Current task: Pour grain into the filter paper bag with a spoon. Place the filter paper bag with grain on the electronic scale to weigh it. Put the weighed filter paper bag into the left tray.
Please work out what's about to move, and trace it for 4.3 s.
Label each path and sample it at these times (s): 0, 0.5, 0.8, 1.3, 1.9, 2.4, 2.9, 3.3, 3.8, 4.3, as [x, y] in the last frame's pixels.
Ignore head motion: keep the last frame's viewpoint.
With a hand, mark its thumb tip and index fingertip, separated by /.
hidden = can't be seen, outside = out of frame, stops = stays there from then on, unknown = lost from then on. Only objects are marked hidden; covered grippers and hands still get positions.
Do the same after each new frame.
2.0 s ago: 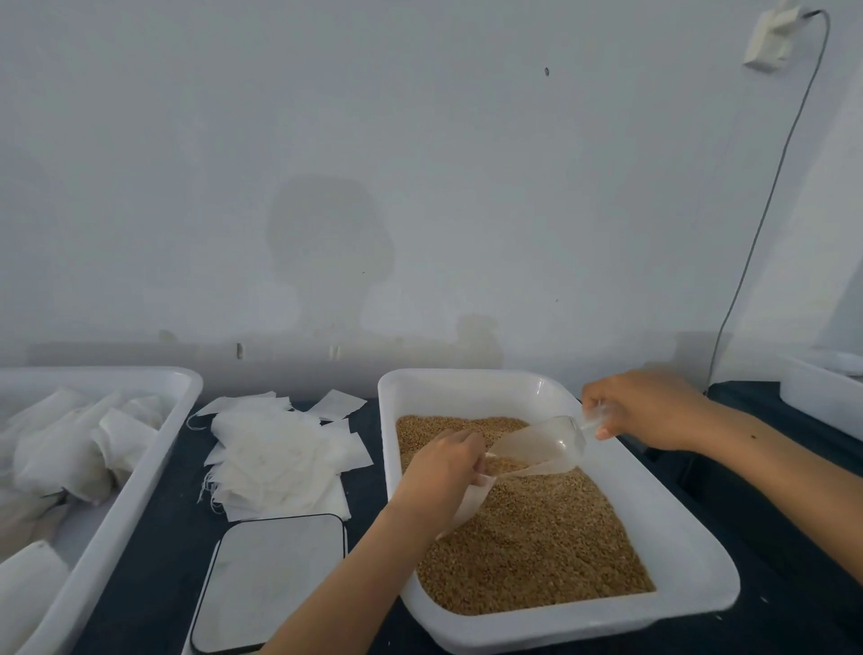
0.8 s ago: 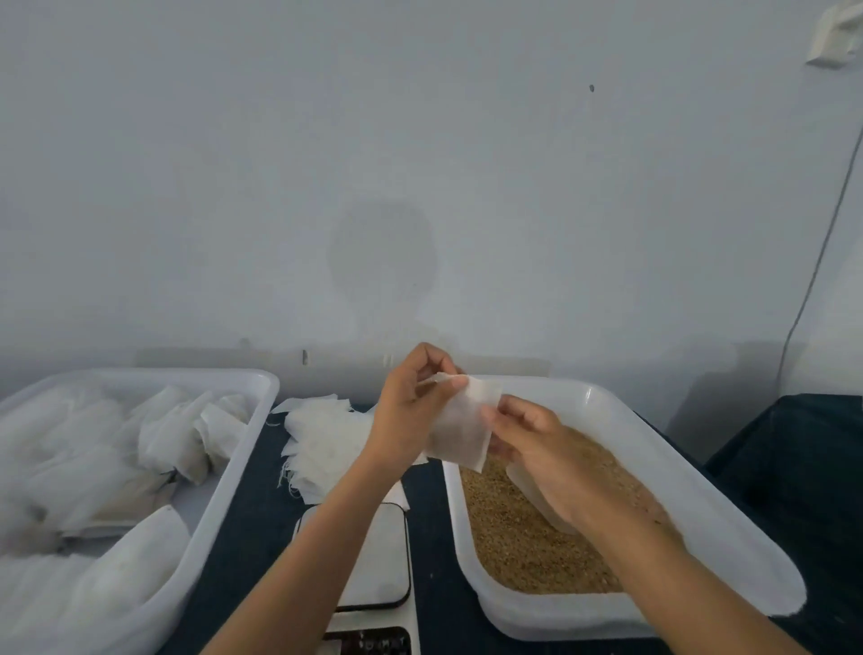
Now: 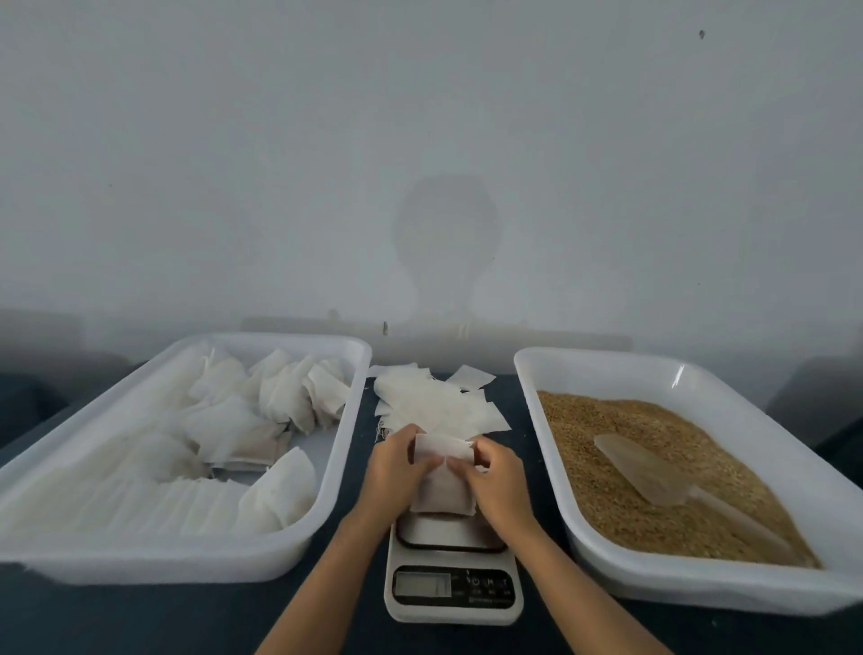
white filter paper bag: [444, 475] [442, 477] [442, 477] [445, 478] [399, 391] [220, 430] [197, 463] hidden hidden hidden
left hand: [440, 451]/[427, 446] [358, 455]/[381, 444] [360, 455]/[381, 441] [443, 441]/[424, 434] [402, 382]/[385, 386] [214, 416]/[199, 418] [170, 458]/[172, 450] [227, 395]/[225, 375] [331, 387]/[332, 381] [334, 384]/[337, 386]
right hand: [444, 459]/[461, 471] [510, 471]/[501, 457] [510, 470]/[503, 458] [463, 449]/[466, 439] [406, 359]/[405, 353] [253, 413]/[233, 404] [221, 472]/[194, 473] [371, 361]/[346, 357] [402, 423]/[424, 404] [429, 370]/[444, 383]

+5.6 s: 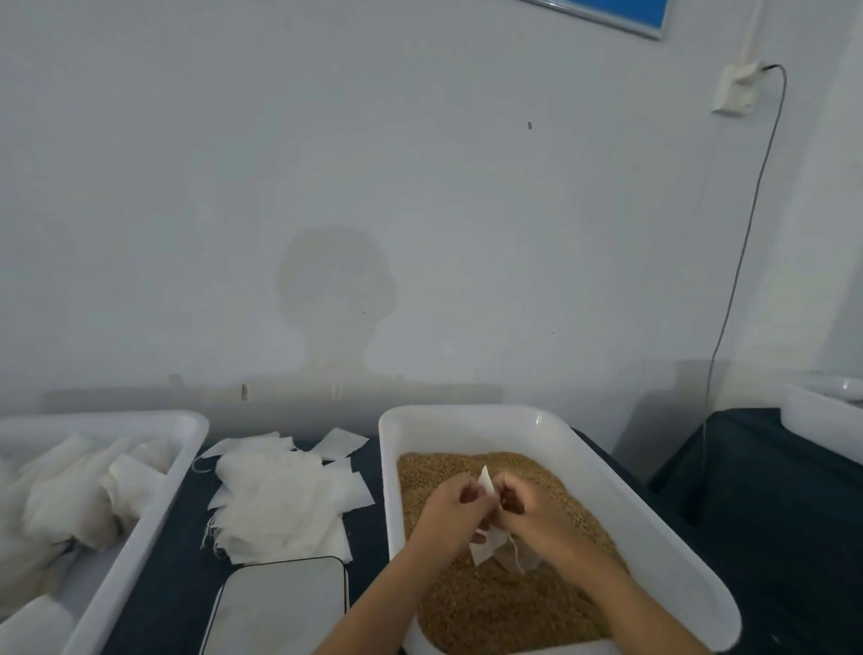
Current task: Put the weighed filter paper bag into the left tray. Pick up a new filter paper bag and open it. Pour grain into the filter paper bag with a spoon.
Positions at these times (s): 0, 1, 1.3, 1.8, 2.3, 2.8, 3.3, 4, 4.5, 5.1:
clear plastic scoop: [523, 555] [523, 555] [523, 555] [523, 555] [518, 542] [561, 525] [496, 516] [551, 476] [569, 495] [558, 488]
white filter paper bag: [487, 519] [490, 523] [500, 531] [477, 534] [473, 612] [474, 612] [475, 609] [477, 501] [490, 520] [489, 528]
left hand: [494, 493]/[484, 504] [478, 506]/[479, 498] [486, 501]/[502, 507] [480, 486]/[476, 486] [475, 550]/[465, 556] [474, 550]/[464, 557] [471, 548]/[466, 550] [475, 497]/[477, 497] [497, 506]/[491, 505] [501, 514]/[493, 507]
right hand: [479, 508]/[484, 510] [509, 501]/[511, 514] [509, 508]/[512, 521] [532, 487]/[537, 500] [551, 532]/[538, 543] [583, 505]/[570, 493] [526, 505]/[514, 512] [575, 482]/[576, 482] [601, 495]/[599, 496] [578, 466]/[582, 465]

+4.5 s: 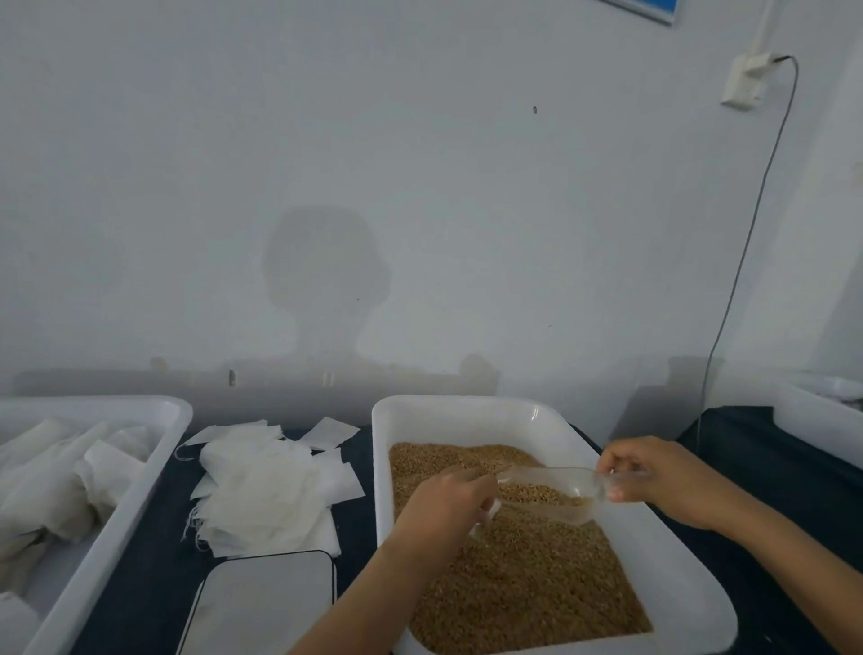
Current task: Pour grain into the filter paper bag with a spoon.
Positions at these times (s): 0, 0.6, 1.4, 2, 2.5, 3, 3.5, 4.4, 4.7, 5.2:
clear plastic scoop: [569, 493] [558, 485] [543, 490] [504, 533] [548, 492] [548, 464] [534, 443] [499, 530] stops
white filter paper bag: [485, 516] [485, 524] [459, 508] [438, 488] [436, 485] [452, 534] [455, 532] [471, 490] [466, 477] [315, 525]
left hand: [493, 502]/[486, 501] [497, 510]/[489, 503] [457, 463]/[452, 471] [436, 451]/[436, 460] [442, 450]/[440, 459] [477, 505]/[470, 502] [474, 495]/[467, 496] [448, 456]/[444, 465] [435, 453]/[426, 435] [286, 503]/[263, 533]
right hand: [601, 492]/[599, 494] [579, 462]/[583, 462] [567, 486]/[570, 490] [528, 522]/[517, 519] [571, 495]/[574, 499] [585, 438]/[562, 441] [578, 410]/[541, 410] [476, 467]/[482, 483] [474, 446]/[480, 474] [334, 489]/[313, 498]

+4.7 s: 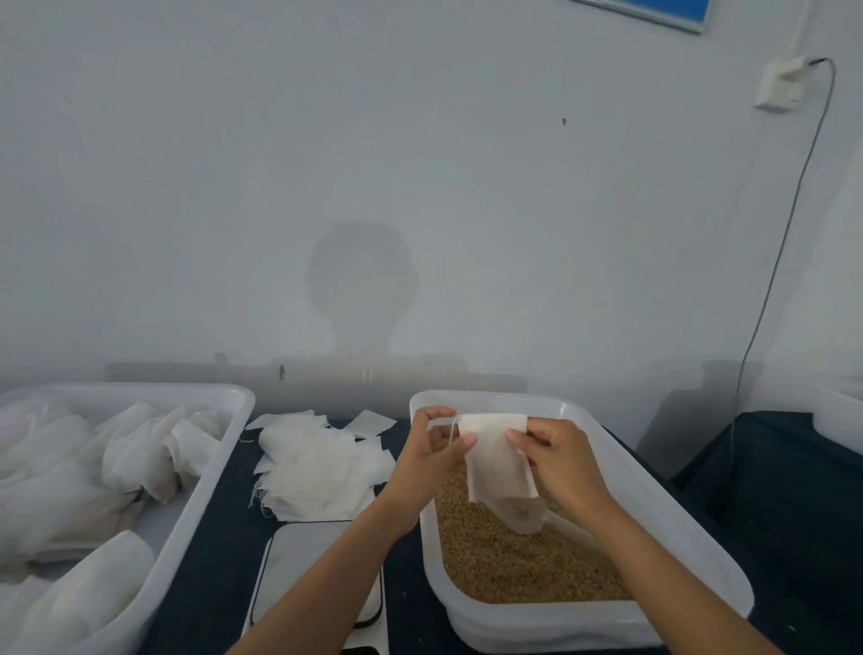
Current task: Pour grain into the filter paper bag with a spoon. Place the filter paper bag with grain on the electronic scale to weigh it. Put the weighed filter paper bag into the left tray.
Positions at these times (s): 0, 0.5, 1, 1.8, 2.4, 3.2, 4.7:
white filter paper bag: [498, 458] [368, 490] [329, 542] [326, 547] [329, 545] [211, 460] hidden
left hand: [470, 435]/[462, 420] [346, 468]/[328, 492] [313, 520]/[294, 535] [251, 520]/[244, 511] [299, 531]/[298, 506] [205, 424]/[200, 418] [161, 404]/[155, 407]
right hand: [505, 431]/[511, 455] [384, 460]/[368, 466] [343, 511]/[354, 536] [387, 520]/[383, 499] [359, 513]/[356, 498] [209, 416]/[209, 401] [305, 433]/[285, 432]

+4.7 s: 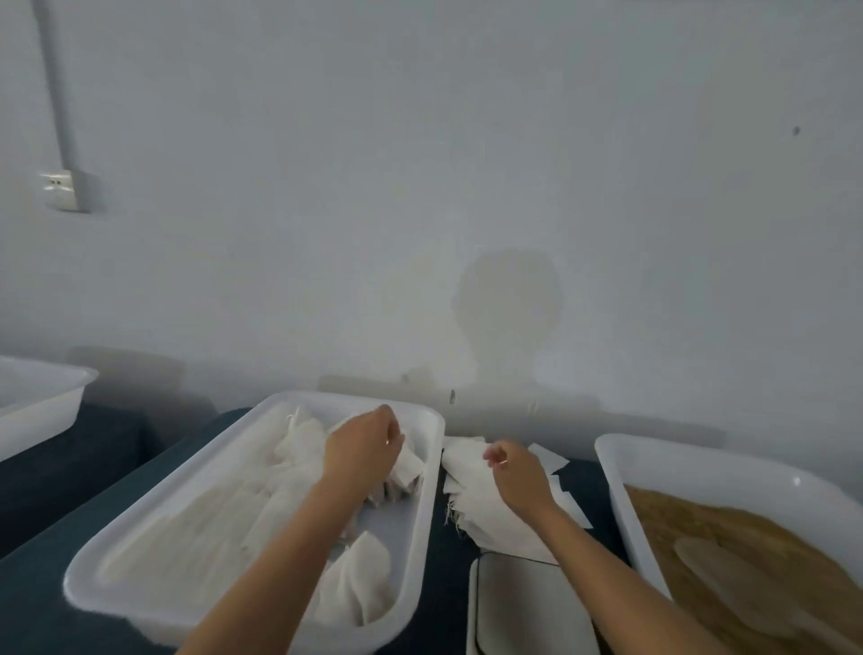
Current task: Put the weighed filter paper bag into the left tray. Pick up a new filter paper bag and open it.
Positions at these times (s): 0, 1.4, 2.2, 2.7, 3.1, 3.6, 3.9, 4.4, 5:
clear plastic scoop: [769, 604] [769, 604] [769, 604] [769, 604] [769, 604] [785, 610] [781, 605] outside outside
white filter paper bag: hidden [771, 571] [756, 583] [767, 576] [764, 579] [764, 598] [736, 586] [705, 508] [711, 529]
left hand: [396, 423]/[390, 425] [752, 526]/[740, 541] [763, 543]/[765, 565] [766, 564]/[761, 570] [734, 544]/[760, 558] [761, 549]/[750, 548] [720, 531]/[723, 518] [714, 508]/[709, 495] [704, 529]/[714, 526]
right hand: [502, 465]/[483, 460] [768, 543]/[757, 555] [760, 539]/[738, 555] [757, 546]/[764, 572] [769, 557]/[777, 588] [800, 610]/[814, 605] [839, 622]/[842, 630] [816, 629]/[812, 633] outside

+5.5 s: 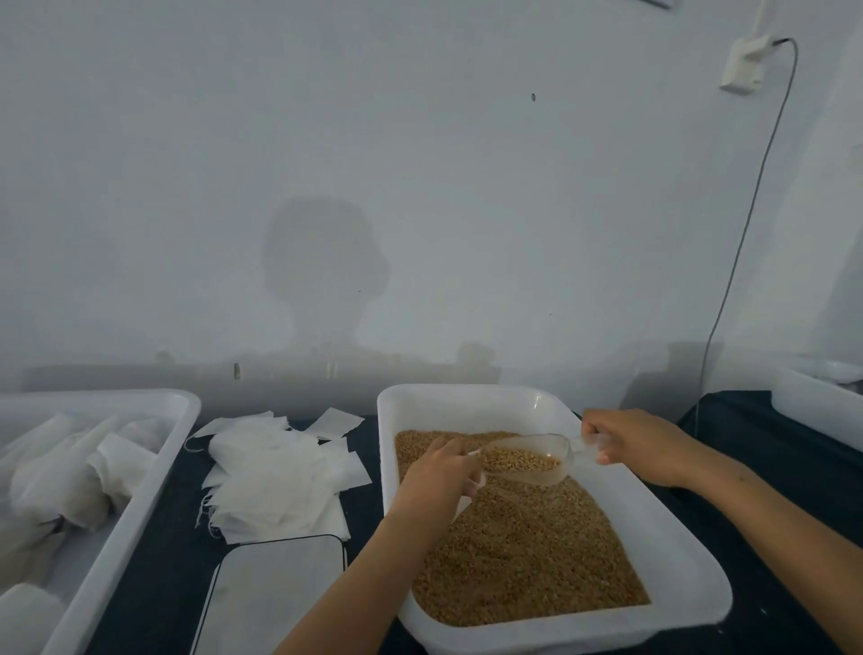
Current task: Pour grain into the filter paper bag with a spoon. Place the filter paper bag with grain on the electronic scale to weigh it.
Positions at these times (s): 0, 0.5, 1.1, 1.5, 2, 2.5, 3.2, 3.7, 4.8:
clear plastic scoop: [547, 456] [541, 444] [546, 474] [519, 516] [512, 524] stops
white filter paper bag: [467, 493] [467, 496] [458, 500] [453, 469] [450, 456] [393, 446] [274, 559] stops
left hand: [474, 475]/[477, 469] [482, 478]/[476, 472] [458, 456]/[460, 460] [441, 436]/[443, 440] [427, 430]/[426, 436] [370, 423]/[372, 439] [259, 521]/[236, 542] [207, 540]/[206, 535] [297, 512]/[266, 475]
right hand: [594, 451]/[593, 450] [592, 404]/[579, 412] [589, 478]/[585, 467] [542, 520]/[543, 509] [464, 434]/[475, 452] [424, 414]/[419, 437] [300, 513]/[315, 548] [349, 513]/[343, 493] [286, 506]/[290, 482]

